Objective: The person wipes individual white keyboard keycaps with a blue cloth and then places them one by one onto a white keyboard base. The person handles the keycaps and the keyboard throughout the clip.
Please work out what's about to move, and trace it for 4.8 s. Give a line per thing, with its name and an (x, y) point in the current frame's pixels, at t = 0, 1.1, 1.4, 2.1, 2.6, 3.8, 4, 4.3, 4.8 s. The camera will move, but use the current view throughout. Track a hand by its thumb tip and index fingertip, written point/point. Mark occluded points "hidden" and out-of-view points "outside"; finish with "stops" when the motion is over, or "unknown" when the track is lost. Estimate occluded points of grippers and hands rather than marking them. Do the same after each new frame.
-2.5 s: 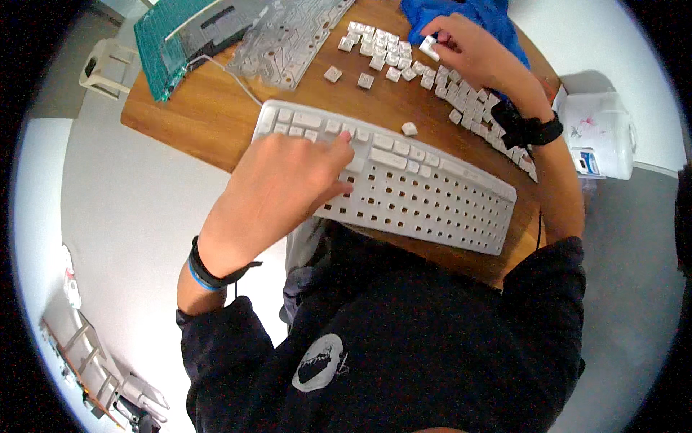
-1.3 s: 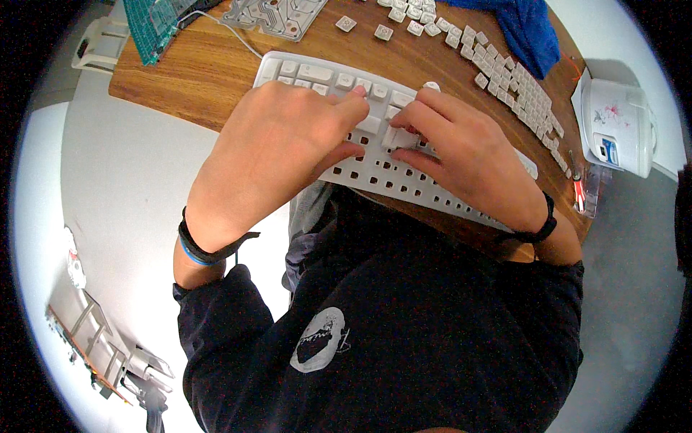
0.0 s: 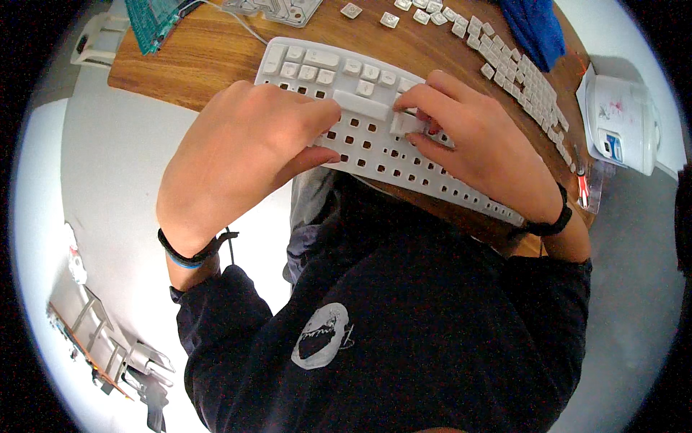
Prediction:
large white keycap: (407, 124) (424, 108) (421, 106) (487, 35) (515, 9) (463, 1) stops
small white keycap: (438, 75) (438, 75) (438, 75) (438, 75) (438, 75) (441, 73) (437, 95) (437, 114) (438, 127)
left hand: (316, 156)/(323, 119) (316, 151)/(319, 120) (317, 153)/(319, 120) (321, 153)/(309, 134) (313, 159)/(321, 124) (325, 144)/(310, 128) (330, 137)/(334, 116) (356, 135)/(368, 119) (374, 141)/(379, 128)
right hand: (414, 137)/(404, 108) (435, 124)/(416, 89) (431, 124)/(415, 86) (489, 50)/(484, 21) (513, 17)/outside (445, 81)/(437, 72) (445, 103)/(438, 92) (434, 116)/(434, 105) (433, 138)/(434, 122)

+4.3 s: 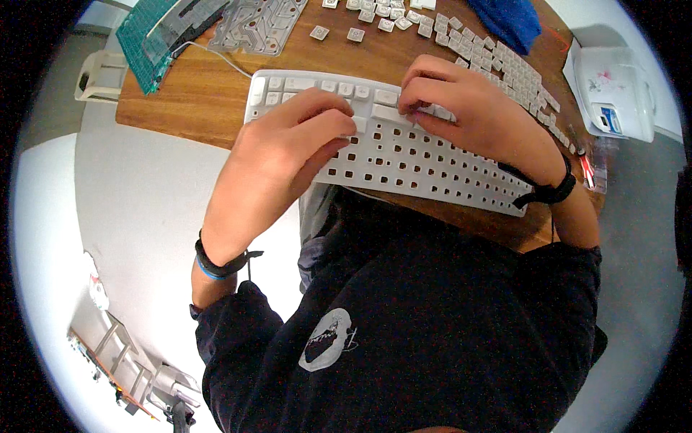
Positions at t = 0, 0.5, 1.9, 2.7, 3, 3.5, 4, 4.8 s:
small white keycap: (411, 115) (412, 127) hidden (410, 130) (406, 133) (399, 135) (395, 134) (401, 134)
left hand: (339, 147)/(345, 130) (358, 150)/(360, 137) (356, 152)/(354, 139) (358, 150)/(359, 130) (359, 148)/(357, 122) stops
right hand: (413, 118)/(411, 107) (414, 138)/(411, 123) (419, 151)/(407, 139) (420, 144)/(410, 124) (418, 147)/(408, 126) (411, 145)/(405, 128) (420, 142)/(409, 131) (415, 146)/(404, 129)

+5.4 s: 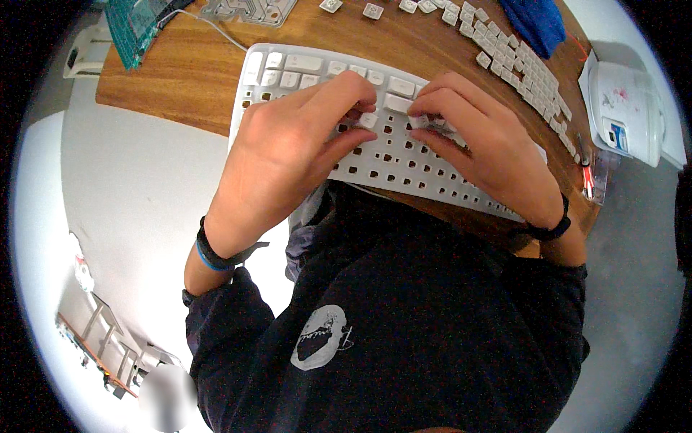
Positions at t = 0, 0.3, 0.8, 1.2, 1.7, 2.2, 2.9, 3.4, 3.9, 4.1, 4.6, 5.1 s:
right hand: (423, 135)/(414, 113) (427, 137)/(411, 119) (416, 142)/(425, 120) (420, 140)/(421, 124) (412, 138)/(399, 132) (429, 137)/(420, 123) (423, 133)/(419, 113) (433, 142)/(412, 123) (424, 145)/(414, 132) (421, 146)/(413, 133) (417, 155)/(415, 140) (419, 152)/(409, 137)

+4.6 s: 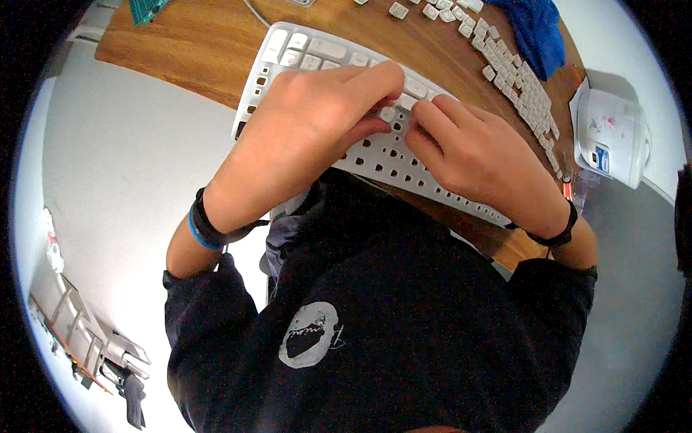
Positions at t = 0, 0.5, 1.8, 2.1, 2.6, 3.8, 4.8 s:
small white keycap: hidden hidden (459, 128) (454, 126) (437, 137) hidden (437, 135)
small white keycap: (387, 114) (386, 113) (422, 128) stops
left hand: (378, 126)/(388, 94) (377, 127)/(385, 96) (396, 127)/(400, 112) (393, 127)/(397, 110) (391, 127)/(397, 111) (375, 125)/(393, 112) (374, 127)/(384, 120)
right hand: (422, 152)/(422, 137) (424, 149)/(417, 134) (452, 137)/(444, 122) (453, 138)/(446, 116) (438, 149)/(443, 129) (430, 146)/(425, 132) (518, 61)/(516, 50)

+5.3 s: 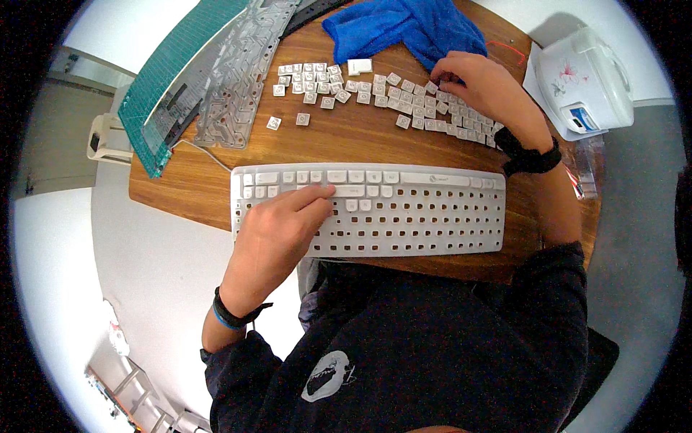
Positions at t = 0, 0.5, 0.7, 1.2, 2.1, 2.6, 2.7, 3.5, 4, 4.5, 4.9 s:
small white keycap: hidden (446, 73) (447, 79) (455, 64) (421, 155) (412, 164) (411, 165) (412, 184) (393, 200) (380, 205) (380, 202)
left hand: (320, 217)/(324, 208) (321, 220)/(327, 205) (322, 220)/(326, 206) (325, 221)/(326, 207) (332, 226)/(353, 198) (341, 229)/(365, 200) (341, 228)/(365, 200) (337, 227)/(364, 200) (336, 230)/(363, 202) (334, 234)/(360, 212) (338, 234)/(360, 211)
right hand: (441, 84)/(440, 77) (445, 75)/(440, 68) (442, 83)/(439, 75) (450, 64)/(445, 56) (428, 159)/(430, 149) (418, 172)/(409, 160) (420, 175)/(410, 161) (415, 195)/(408, 173) (404, 205)/(389, 195) (393, 213)/(390, 200) (394, 209)/(394, 205)

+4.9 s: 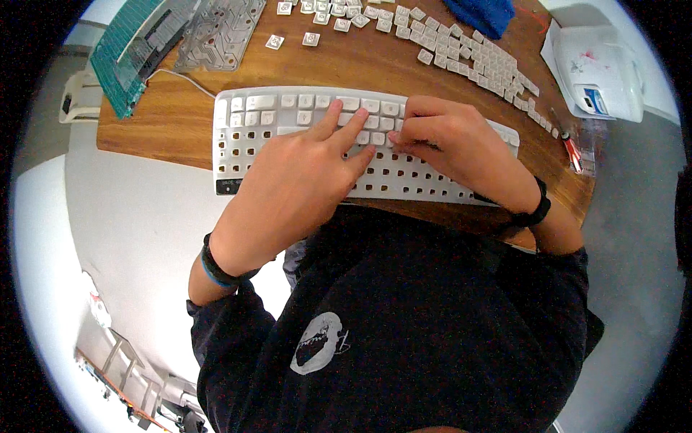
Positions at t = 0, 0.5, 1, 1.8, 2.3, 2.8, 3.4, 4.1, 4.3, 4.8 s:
small white keycap: (478, 37) (475, 35) (473, 30) (473, 84) (418, 140) (411, 145) (461, 78) (444, 86) (434, 91) (434, 94)
left hand: (340, 174)/(366, 148) (342, 171)/(361, 150) (341, 175)/(360, 153) (344, 175)/(362, 151) (350, 172)/(374, 143) (352, 172)/(380, 142) (320, 178)/(353, 147) (307, 179)/(334, 152) (307, 180)/(333, 153) (307, 182)/(332, 158)
right hand: (405, 149)/(405, 145) (476, 34)/(474, 26) (475, 27)/(470, 20) (475, 93)/(462, 70) (428, 152)/(420, 134) (417, 156)/(413, 139) (460, 85)/(454, 70) (452, 96)/(449, 83) (445, 99)/(440, 87) (443, 100)/(444, 87)

